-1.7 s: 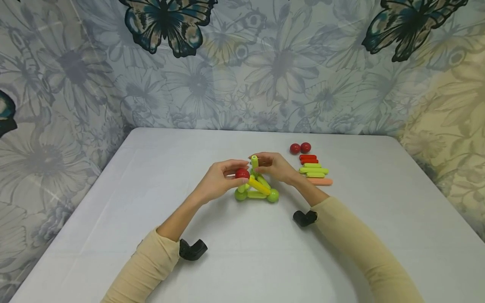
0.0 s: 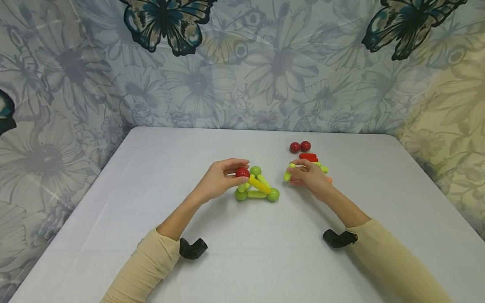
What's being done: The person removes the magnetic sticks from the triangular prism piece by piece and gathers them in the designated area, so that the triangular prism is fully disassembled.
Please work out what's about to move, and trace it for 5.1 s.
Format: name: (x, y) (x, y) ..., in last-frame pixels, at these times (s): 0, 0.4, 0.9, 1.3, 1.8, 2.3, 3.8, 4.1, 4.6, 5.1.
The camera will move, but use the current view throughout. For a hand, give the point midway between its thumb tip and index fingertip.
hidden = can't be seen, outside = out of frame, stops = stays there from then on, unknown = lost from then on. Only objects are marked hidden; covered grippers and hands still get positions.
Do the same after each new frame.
short light green magnetic stick: (289, 173) (299, 186) (311, 192) (314, 189) (316, 185) (316, 184) hidden hidden (316, 184) (316, 184)
right hand: (297, 167) (307, 180) (322, 189) (323, 187) (327, 183) (327, 183) (300, 179) (287, 175) (269, 173) (257, 172)

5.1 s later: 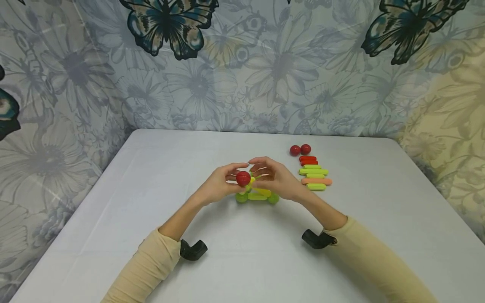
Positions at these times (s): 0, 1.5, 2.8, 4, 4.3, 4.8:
red magnetic ball: (243, 178) (252, 168) (291, 155) (326, 150) (325, 151) (321, 151)
right hand: (257, 175) (258, 169) (297, 154) (334, 147) (333, 149) (330, 149)

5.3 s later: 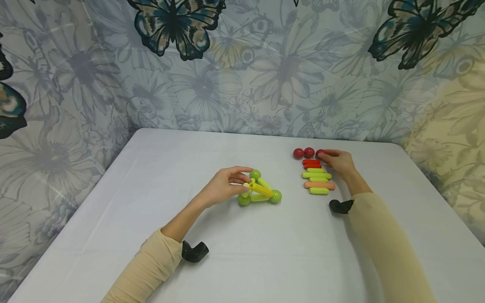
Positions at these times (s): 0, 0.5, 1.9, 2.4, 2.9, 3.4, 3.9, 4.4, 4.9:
right hand: (331, 152) (330, 149) (334, 148) (342, 142) (330, 140) (306, 151) (281, 168) (271, 182) (267, 192)

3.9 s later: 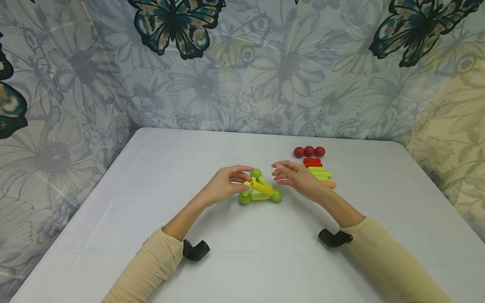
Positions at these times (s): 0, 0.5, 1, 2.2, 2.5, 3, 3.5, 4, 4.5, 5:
long yellow magnetic stick: (262, 189) (262, 189) (262, 188) (263, 187) (263, 186) (262, 182) (266, 178) (271, 176) (283, 177) (294, 184)
right hand: (282, 167) (271, 180) (267, 191) (267, 191) (267, 189) (267, 187) (271, 180) (275, 178) (287, 178) (299, 183)

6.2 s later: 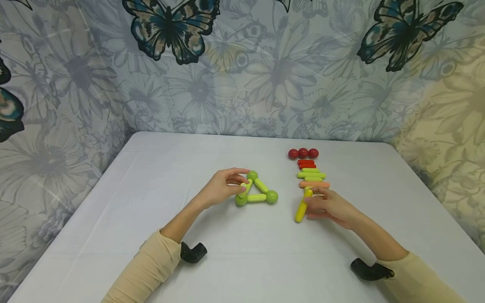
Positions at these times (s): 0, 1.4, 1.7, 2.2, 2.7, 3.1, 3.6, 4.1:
long yellow magnetic stick: (303, 206) (315, 197) stops
right hand: (312, 197) (332, 195) (332, 194) (334, 193) (338, 187) (328, 180) (307, 182) (285, 184)

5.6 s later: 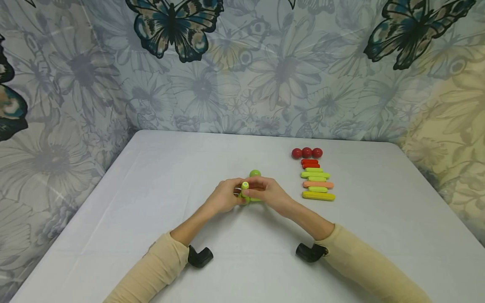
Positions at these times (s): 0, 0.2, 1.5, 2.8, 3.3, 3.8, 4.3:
short light green magnetic stick: (245, 189) (246, 189) (268, 196) (302, 202) (308, 204) (313, 203) (317, 201)
right hand: (249, 189) (250, 188) (274, 191) (313, 198) (320, 200) (323, 203) (327, 202)

